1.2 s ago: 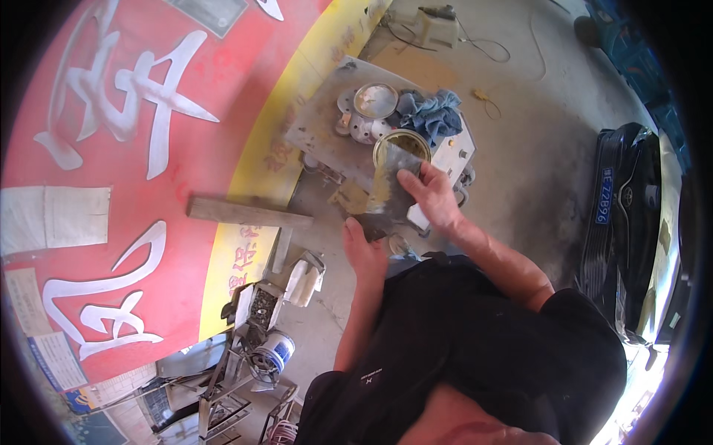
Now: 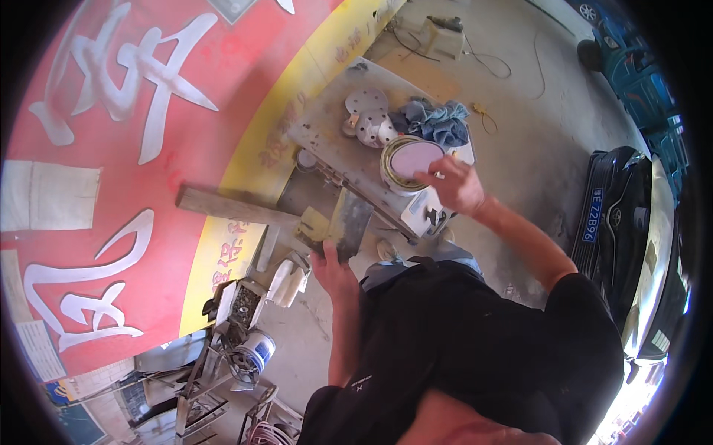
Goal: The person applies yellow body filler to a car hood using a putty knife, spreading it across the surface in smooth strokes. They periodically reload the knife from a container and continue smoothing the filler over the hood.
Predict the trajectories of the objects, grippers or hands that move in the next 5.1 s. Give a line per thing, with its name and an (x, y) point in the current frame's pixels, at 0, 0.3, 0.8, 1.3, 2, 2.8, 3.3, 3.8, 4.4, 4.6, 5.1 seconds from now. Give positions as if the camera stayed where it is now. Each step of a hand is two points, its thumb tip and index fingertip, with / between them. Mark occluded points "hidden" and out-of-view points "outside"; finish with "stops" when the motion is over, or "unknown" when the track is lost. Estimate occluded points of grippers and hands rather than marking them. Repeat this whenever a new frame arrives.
round white can lid: (417, 160) (408, 165) stops
putty knife with yellow filler blob: (314, 227) (323, 224) hidden hidden hidden hidden (373, 236) (333, 214) (507, 243) (527, 259) (570, 295)
dark flat metal scraper: (351, 221) (362, 221) hidden hidden hidden hidden (395, 237) (379, 215) (511, 273) (537, 295) (590, 347)
left hand: (326, 243)/(323, 232) (334, 239)/(332, 229) (395, 222)/(394, 216) (404, 211)/(405, 206) (406, 214)/(408, 209) (407, 212)/(410, 207) (368, 246)/(363, 236) (354, 232)/(350, 218) (500, 273)/(510, 255) (513, 289)/(519, 269) (567, 308)/(569, 300)
right hand: (438, 184)/(420, 173) (427, 200)/(411, 192) (423, 171)/(415, 160) (418, 159)/(412, 136) (402, 135)/(414, 144) (370, 149)/(384, 151) (393, 177)/(387, 158) (415, 172)/(409, 152) (601, 301)/(604, 298) (615, 367)/(622, 362) (595, 344)/(597, 334)

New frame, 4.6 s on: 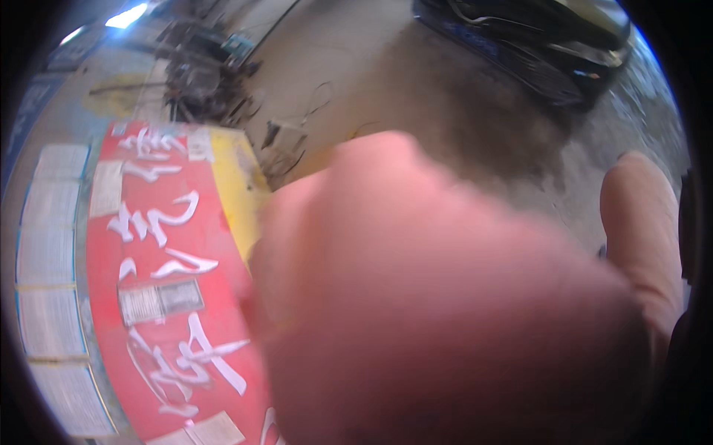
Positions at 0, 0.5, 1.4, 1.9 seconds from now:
putty knife with yellow filler blob: (377, 245) (428, 212) (453, 248) (531, 245)
dark flat metal scraper: (419, 248) (517, 203) (504, 256) (556, 237)
left hand: (413, 262)/(398, 246) (447, 219)/(446, 206) (446, 238)/(471, 229) (539, 227)/(554, 238)
right hand: (402, 300)/(385, 292) (509, 198)/(503, 181) (504, 254)/(510, 244) (555, 241)/(556, 231)

